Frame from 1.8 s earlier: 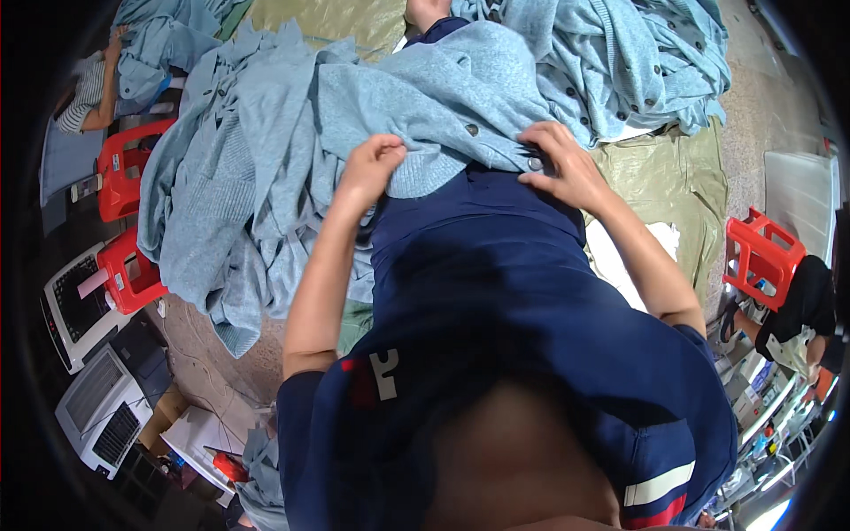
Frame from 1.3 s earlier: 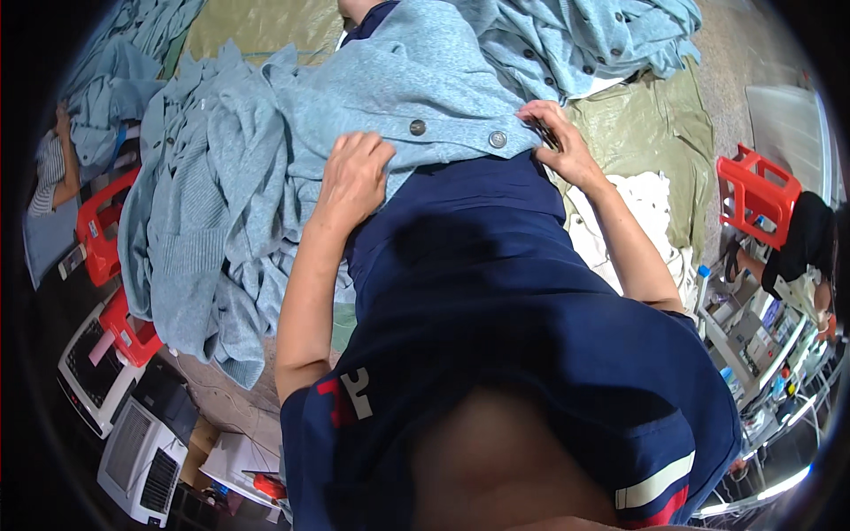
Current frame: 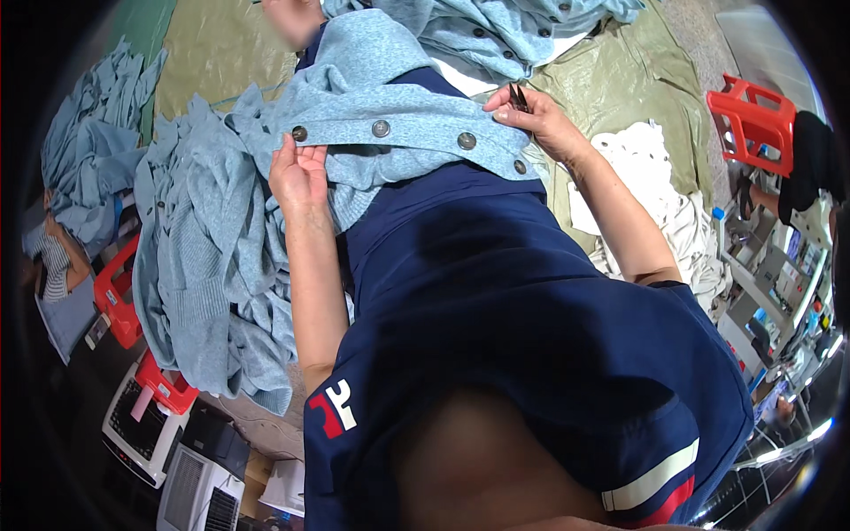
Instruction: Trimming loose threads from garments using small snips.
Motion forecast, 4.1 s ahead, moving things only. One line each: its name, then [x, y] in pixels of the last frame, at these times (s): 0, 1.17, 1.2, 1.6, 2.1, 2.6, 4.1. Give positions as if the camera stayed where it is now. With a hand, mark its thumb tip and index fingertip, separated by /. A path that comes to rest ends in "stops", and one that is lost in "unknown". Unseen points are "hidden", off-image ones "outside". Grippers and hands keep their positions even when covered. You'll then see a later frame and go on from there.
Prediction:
light blue buttoned cardigan: [379, 119] [340, 108] [324, 113] [350, 114] [315, 140] [294, 168] [333, 166]
small black thread snips: [518, 98] [478, 111] [462, 112] [502, 75] [598, 63] [372, 55] [384, 62]
left hand: [286, 134]/[289, 130] [348, 108]/[356, 109] [355, 107]/[365, 109] [323, 129]/[302, 118] [242, 210]/[227, 193] [267, 238]/[260, 226] [286, 184]/[283, 180]
right hand: [495, 115]/[488, 111] [472, 108]/[456, 83] [457, 113]/[435, 86] [498, 73]/[486, 54] [556, 89]/[549, 69] [361, 95]/[342, 91] [373, 80]/[350, 77]

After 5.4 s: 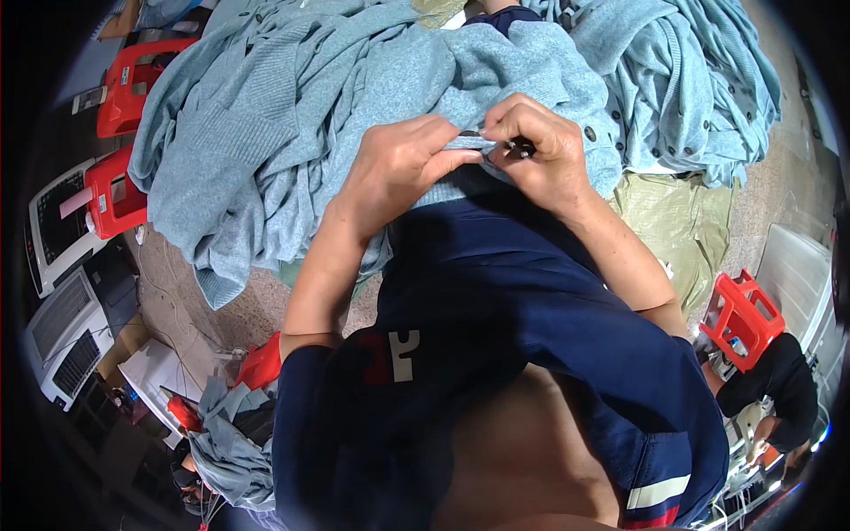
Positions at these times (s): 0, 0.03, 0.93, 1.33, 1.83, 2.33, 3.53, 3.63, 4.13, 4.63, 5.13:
light blue buttoned cardigan: [491, 86] [493, 82] [475, 117] [481, 79] [478, 83] [497, 88] [498, 89] [498, 86] [483, 113] [461, 119] [470, 96]
small black thread snips: [521, 146] [523, 142] [557, 124] [488, 170] [498, 199] [477, 175] [515, 137] [518, 134] [536, 135] [533, 118] [508, 214]
left hand: [468, 155]/[448, 144] [468, 156]/[445, 147] [369, 142]/[366, 140] [436, 118]/[437, 129] [445, 136]/[448, 129] [449, 176]/[440, 149] [475, 168]/[450, 149] [476, 160]/[446, 152] [406, 121]/[394, 122] [340, 151]/[342, 151] [440, 115]/[446, 121]
right hand: [485, 149]/[494, 136] [486, 147]/[496, 135] [553, 118]/[551, 104] [485, 171]/[469, 152] [480, 156]/[477, 148] [457, 169]/[465, 153] [477, 150]/[483, 144] [479, 145]/[487, 141] [520, 133]/[519, 109] [518, 114]/[513, 98] [475, 161]/[469, 146]

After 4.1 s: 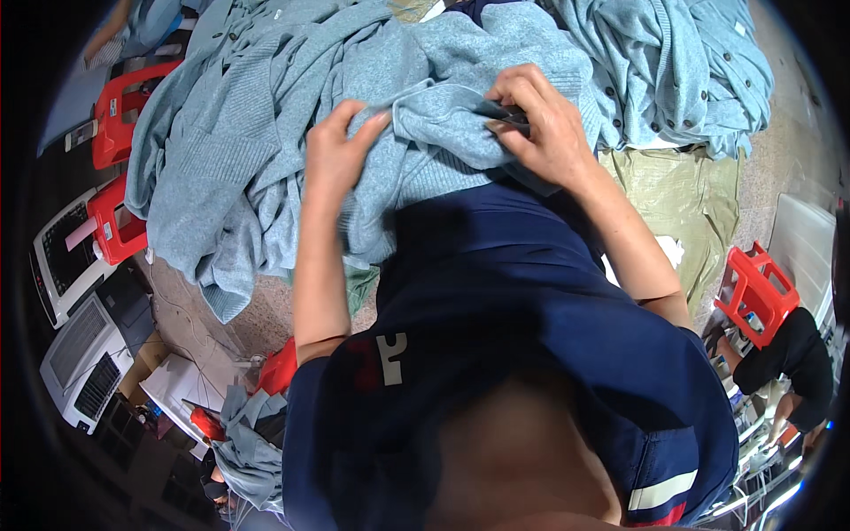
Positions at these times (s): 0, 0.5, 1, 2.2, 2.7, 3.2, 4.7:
light blue buttoned cardigan: [458, 106] [432, 117] [429, 95] [440, 82] [451, 82] [449, 85] [437, 80]
small black thread snips: [515, 122] [509, 105] [483, 214] [500, 113] [505, 118] [490, 117] [497, 179]
left hand: [382, 125]/[371, 126] [317, 166]/[320, 164] [399, 120]/[410, 124] [458, 155]/[435, 137] [462, 154]/[441, 150] [432, 131]/[416, 133] [441, 143]/[428, 117]
right hand: [499, 123]/[494, 98] [493, 103]/[484, 87] [444, 162]/[432, 149] [466, 133]/[462, 122] [470, 133]/[467, 125] [474, 120]/[475, 109] [461, 152]/[452, 141]

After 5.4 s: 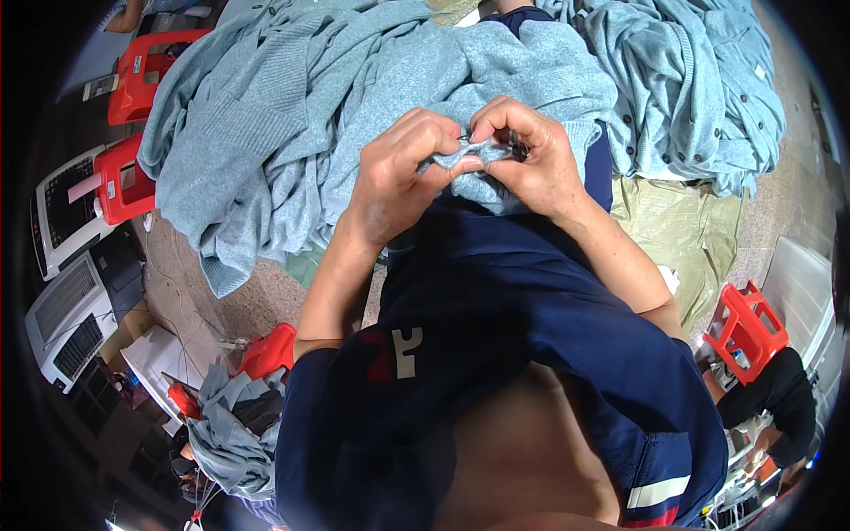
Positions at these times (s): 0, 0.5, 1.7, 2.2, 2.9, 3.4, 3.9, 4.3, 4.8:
light blue buttoned cardigan: [485, 82] [447, 86] [414, 96] [557, 36] hidden outside stops
light blue buttoned cardigan: hidden [246, 145] [246, 145] [246, 145] [264, 117] [379, 127] [443, 105] [486, 163] [472, 131]
small black thread snips: [515, 147] [526, 160] [523, 145] outside hidden hidden [619, 155] [683, 204] [717, 237]
left hand: [475, 166]/[453, 149] [469, 169]/[453, 149] [457, 162]/[452, 162] [262, 163]/[232, 128] [256, 121]/[246, 113] [593, 215]/[602, 197] [358, 45]/[327, 30] [397, 74]/[399, 69] [248, 187]/[244, 153]
right hand: [472, 161]/[477, 139] [492, 161]/[491, 152] [490, 149]/[496, 135] outside unknown

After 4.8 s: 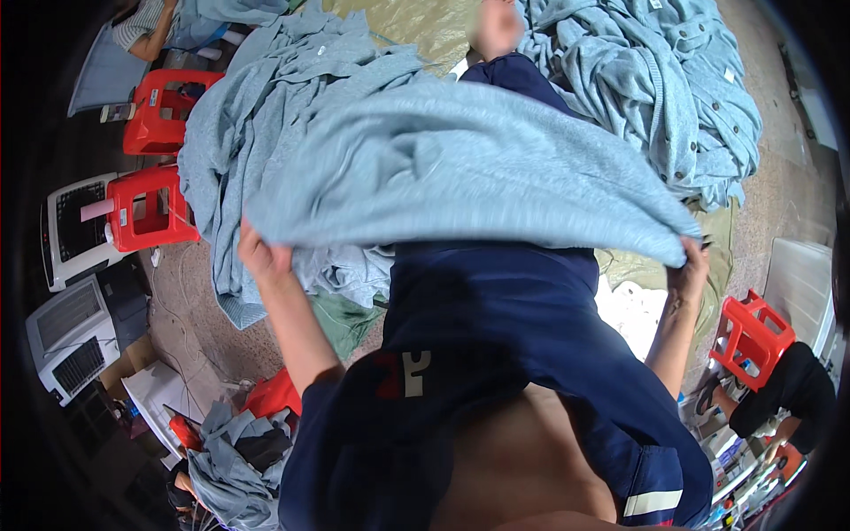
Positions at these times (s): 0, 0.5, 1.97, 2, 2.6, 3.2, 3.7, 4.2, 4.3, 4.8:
light blue buttoned cardigan: [458, 173] [467, 223] [482, 204] [480, 203] [479, 199] [477, 203] [450, 204] [468, 195] [502, 191] [444, 175]
small black thread snips: [701, 244] [626, 160] [594, 192] [593, 192] [632, 187] [633, 189] [487, 175] hidden hidden hidden
left hand: [261, 226]/[258, 194] [338, 171]/[336, 144] [300, 183]/[294, 183] [300, 182]/[294, 183] [290, 186]/[282, 182] [297, 190]/[288, 187] [306, 188]/[300, 186] [363, 196]/[355, 174] [373, 198]/[368, 175] [163, 175]/[158, 154]
right hand: [682, 240]/[682, 224] [620, 165]/[619, 144] [599, 173]/[589, 178] [596, 171]/[585, 177] [618, 177]/[618, 179] [616, 178]/[618, 184] [494, 181]/[488, 163] [638, 93]/[636, 78] [721, 131]/[721, 124] unknown

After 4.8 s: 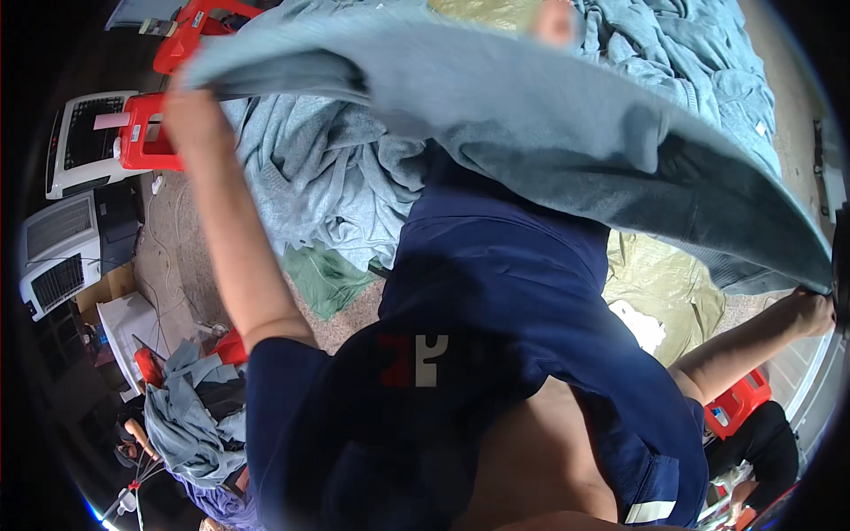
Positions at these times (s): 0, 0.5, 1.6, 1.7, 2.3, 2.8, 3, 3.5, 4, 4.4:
light blue buttoned cardigan: [505, 119] [469, 128] [464, 162] [464, 161] [474, 143] [499, 140] [499, 140] [548, 154] [567, 164] [567, 164]
small black thread snips: hidden hidden [533, 160] [534, 161] [541, 167] [624, 214] [639, 232] [619, 293] [541, 289] [540, 285]
red-framed eyeglasses: hidden hidden hidden hidden [573, 129] [583, 172] [606, 208] [611, 265] [529, 268] hidden
left hand: [203, 68]/[204, 49] outside [339, 525]/[375, 394] [340, 517]/[390, 382] [556, 103]/[535, 145] [535, 161]/[542, 155] [553, 198]/[564, 198] [549, 174]/[565, 159] [525, 168]/[525, 156] [520, 163]/[519, 154]

